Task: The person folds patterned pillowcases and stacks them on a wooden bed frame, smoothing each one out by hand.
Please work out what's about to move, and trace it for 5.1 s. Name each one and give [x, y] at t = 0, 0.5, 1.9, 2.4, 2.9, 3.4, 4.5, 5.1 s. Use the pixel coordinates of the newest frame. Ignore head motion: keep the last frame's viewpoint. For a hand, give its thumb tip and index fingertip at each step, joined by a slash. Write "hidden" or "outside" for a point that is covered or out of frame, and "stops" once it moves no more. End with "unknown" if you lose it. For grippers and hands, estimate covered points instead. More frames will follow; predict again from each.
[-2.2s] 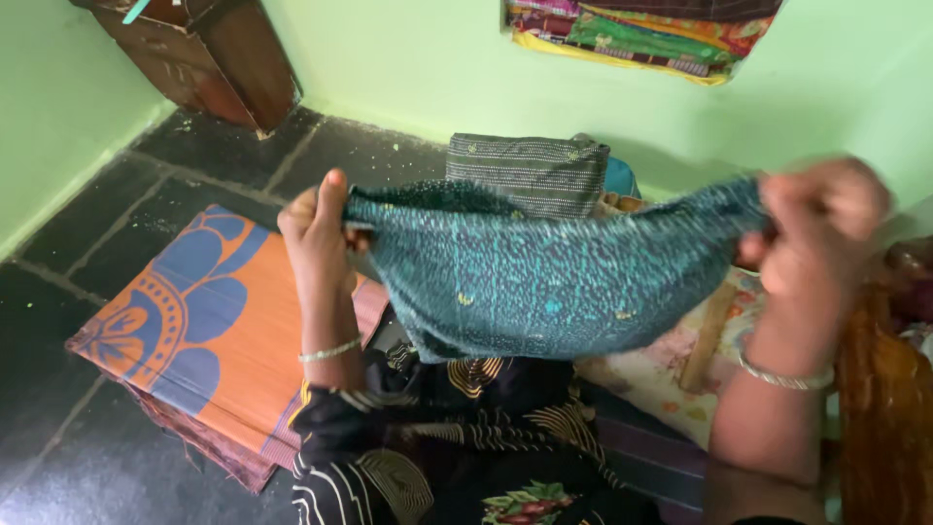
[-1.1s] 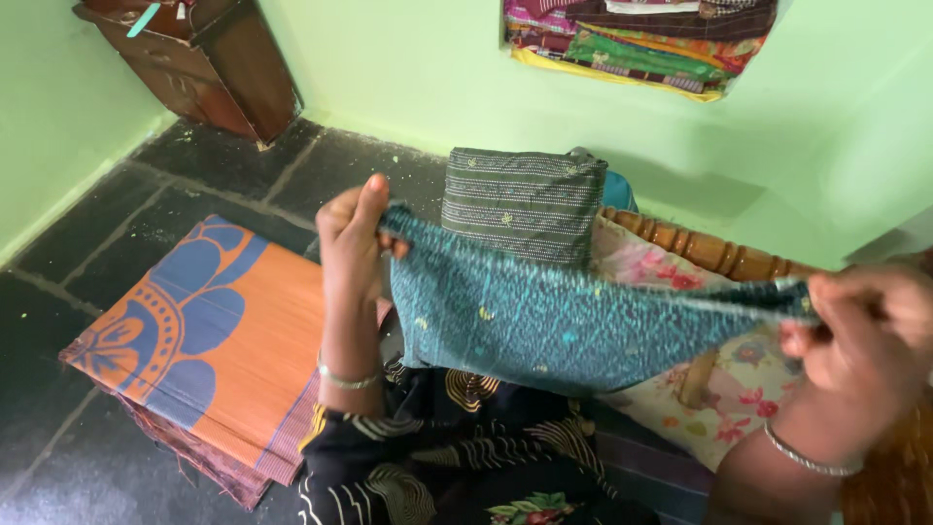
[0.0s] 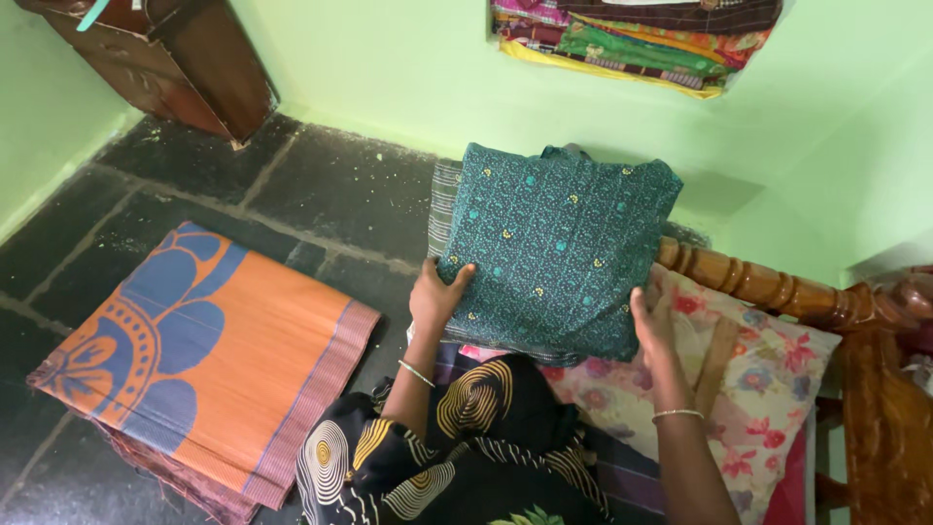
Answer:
teal patterned pillow: [554, 251] [550, 269] [542, 267] stops
left hand: [473, 268]/[437, 259] [441, 293]/[438, 298] [559, 241]/[558, 203] [533, 229]/[518, 191] [536, 289]/[522, 251] [531, 316]/[513, 271] [546, 284]/[523, 237] [563, 249]/[563, 213]
right hand: [635, 289]/[656, 275] [623, 320]/[634, 330] [550, 243]/[565, 206] [615, 241]/[642, 216] [588, 298]/[621, 266] [587, 323]/[620, 293] [584, 283]/[618, 253] [574, 251]/[598, 217]

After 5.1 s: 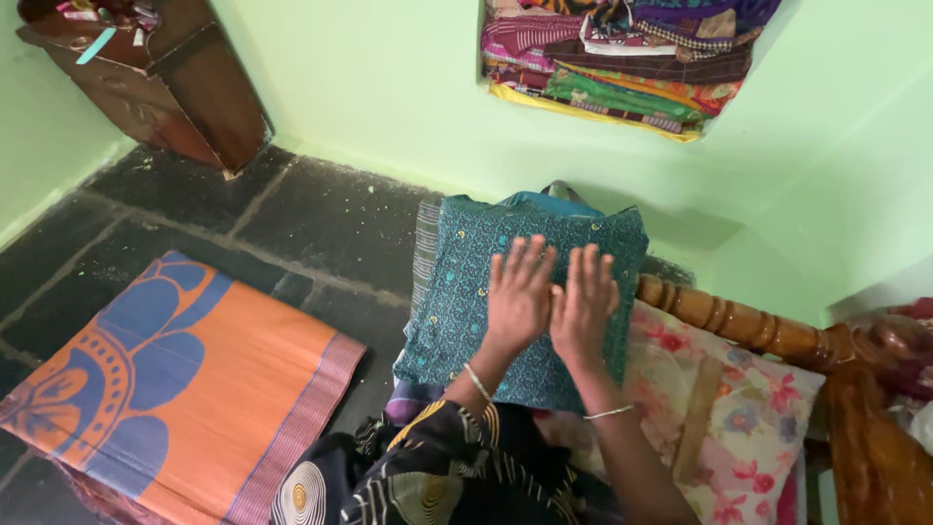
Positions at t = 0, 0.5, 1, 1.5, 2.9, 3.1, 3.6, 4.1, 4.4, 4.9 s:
teal patterned pillow: [525, 303] [525, 303] [525, 303] [525, 303] [525, 303] [525, 303] [525, 303] [520, 305] [536, 306] [569, 269]
left hand: [547, 284]/[547, 249] [532, 278]/[517, 236] [487, 311]/[471, 276] [522, 347]/[503, 302] [498, 321]/[480, 280] [469, 311]/[439, 279] [545, 286]/[539, 247] [474, 256]/[432, 237] [467, 256]/[436, 246] [399, 192]/[398, 225]
right hand: [557, 286]/[581, 254] [581, 273]/[609, 245] [593, 321]/[619, 296] [549, 348]/[576, 315] [584, 334]/[615, 310] [607, 341]/[635, 323] [550, 276]/[571, 245] [591, 270]/[625, 255] [650, 265]/[642, 261] [768, 233]/[745, 258]

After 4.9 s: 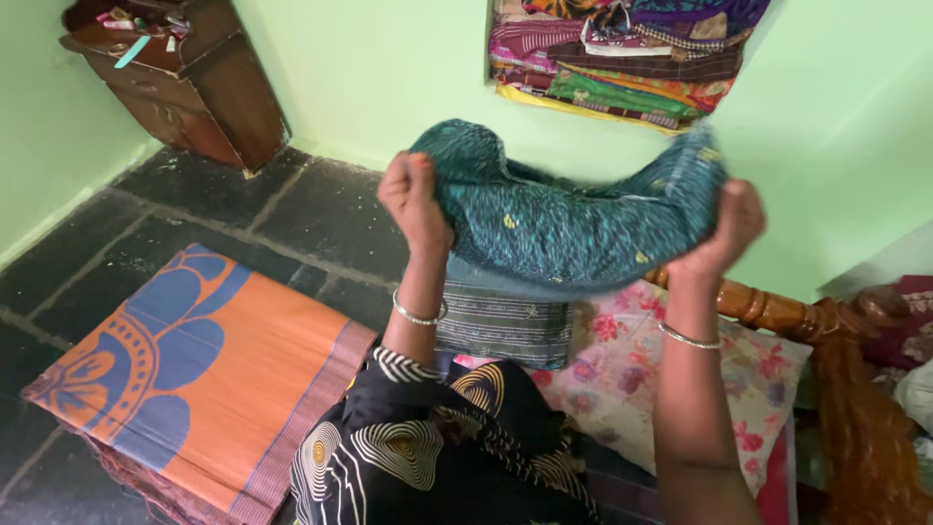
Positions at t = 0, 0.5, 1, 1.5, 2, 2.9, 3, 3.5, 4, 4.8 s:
teal patterned pillow: [569, 226] [520, 306] stops
left hand: [423, 157]/[421, 186] [328, 316]/[359, 320] [542, 310]/[529, 299] [569, 361]/[565, 359] [461, 273]/[451, 272] [515, 266]/[506, 243] [535, 279]/[530, 247] [479, 297]/[456, 264] [528, 270]/[521, 234] [446, 294]/[426, 269]
right hand: [735, 188]/[719, 214] [650, 346]/[626, 353] [558, 284]/[563, 276] [560, 314]/[570, 321] [602, 283]/[612, 282] [557, 258]/[572, 238] [527, 276]/[545, 246] [572, 304]/[602, 279] [524, 267]/[547, 229] [591, 304]/[618, 286]

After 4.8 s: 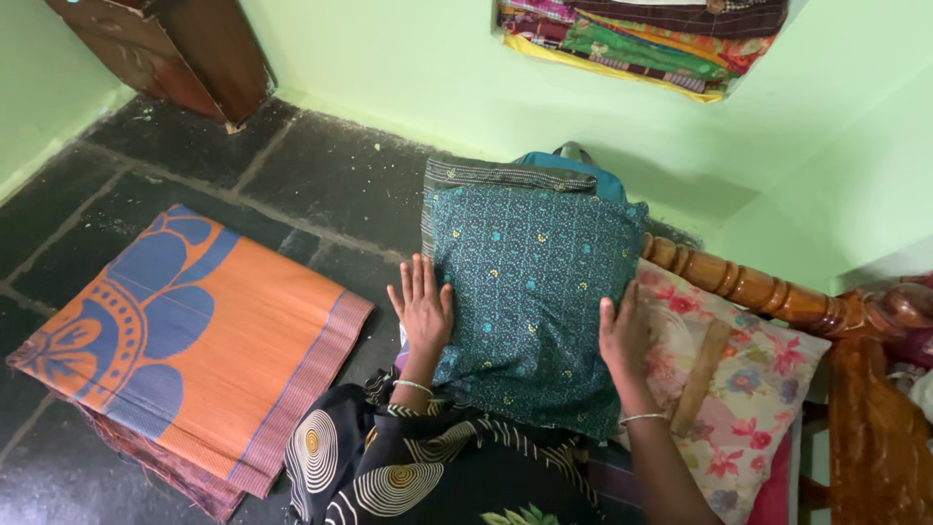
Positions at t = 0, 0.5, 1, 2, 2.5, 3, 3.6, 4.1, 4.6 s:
left hand: [448, 283]/[426, 254] [529, 313]/[523, 275] [441, 317]/[419, 290] [477, 284]/[457, 249] [520, 265]/[508, 225] [502, 265]/[492, 225] [471, 312]/[452, 281] [508, 339]/[495, 299] [429, 312]/[405, 286]
right hand: [605, 295]/[635, 276] [533, 312]/[553, 277] [577, 326]/[615, 297] [571, 286]/[604, 258] [545, 262]/[581, 226] [543, 254]/[571, 220] [582, 310]/[616, 283] [535, 334]/[555, 299] [590, 320]/[622, 295]

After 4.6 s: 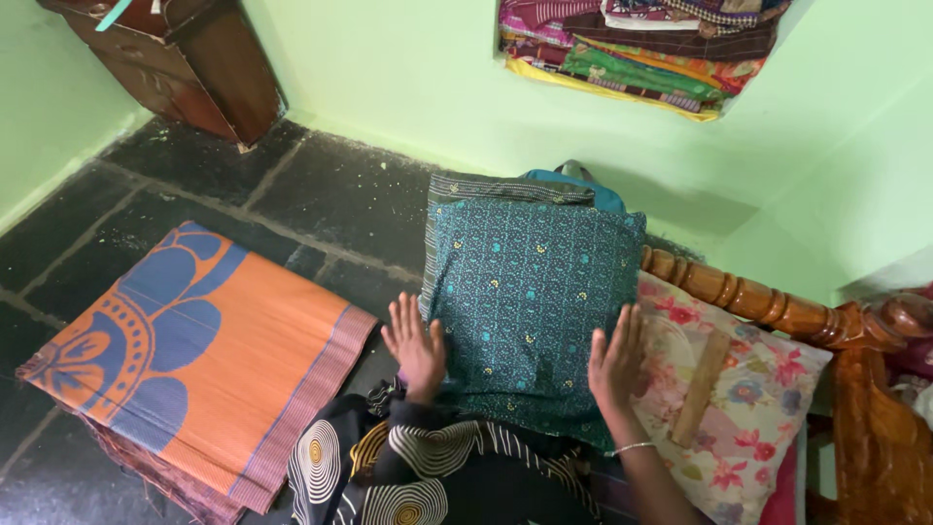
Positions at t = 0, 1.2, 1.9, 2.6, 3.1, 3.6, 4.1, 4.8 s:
teal patterned pillow: [534, 315] [534, 315] [534, 315] [534, 315] [534, 315] [535, 317] [507, 274] [512, 276]
left hand: [437, 322]/[413, 296] [486, 294]/[464, 261] [527, 302]/[509, 257] [535, 278]/[533, 243] [496, 289]/[477, 253] [457, 291]/[436, 284] [440, 258]/[426, 253] [440, 269]/[439, 261]
right hand: [595, 330]/[627, 305] [583, 306]/[618, 274] [566, 295]/[596, 263] [539, 276]/[553, 239] [563, 285]/[600, 256] [602, 310]/[621, 307] [571, 269]/[585, 266] [588, 280]/[570, 285]

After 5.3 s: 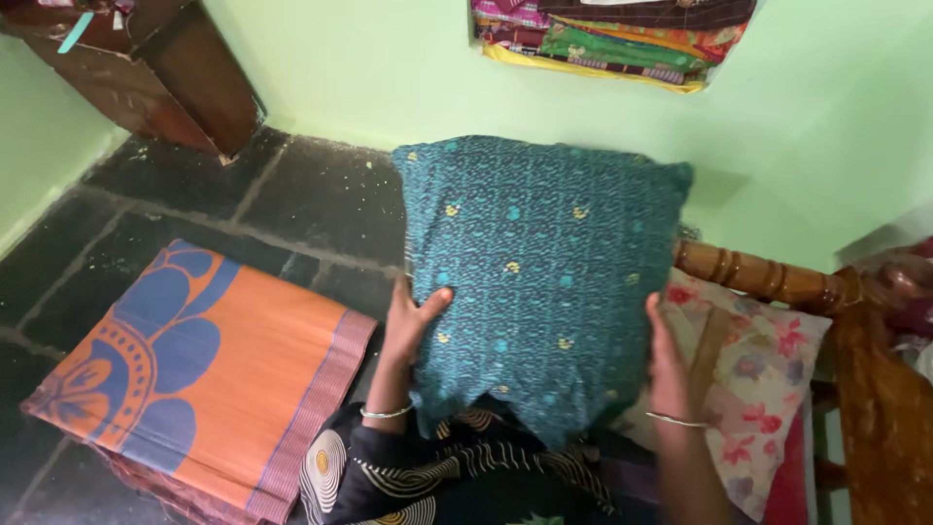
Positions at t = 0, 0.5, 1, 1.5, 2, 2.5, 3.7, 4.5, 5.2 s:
teal patterned pillow: [536, 284] [577, 344] [574, 319] [661, 435] hidden hidden [474, 298] stops
grey-green striped pillow: hidden hidden [483, 293] [550, 308] [581, 348] stops
left hand: [448, 293]/[429, 268] [499, 328]/[493, 318] [497, 312]/[497, 302] [644, 397]/[629, 326] [620, 359]/[621, 302] [585, 340]/[576, 296] [619, 433]/[631, 387] [634, 452]/[644, 427] [573, 329]/[570, 290]
right hand: [657, 297]/[625, 299] [677, 338]/[648, 334] [669, 327]/[646, 313] [641, 327]/[624, 314] [747, 348]/[746, 331] [554, 348]/[576, 304] [547, 276]/[578, 238] [654, 335]/[697, 307] [564, 333]/[590, 296]

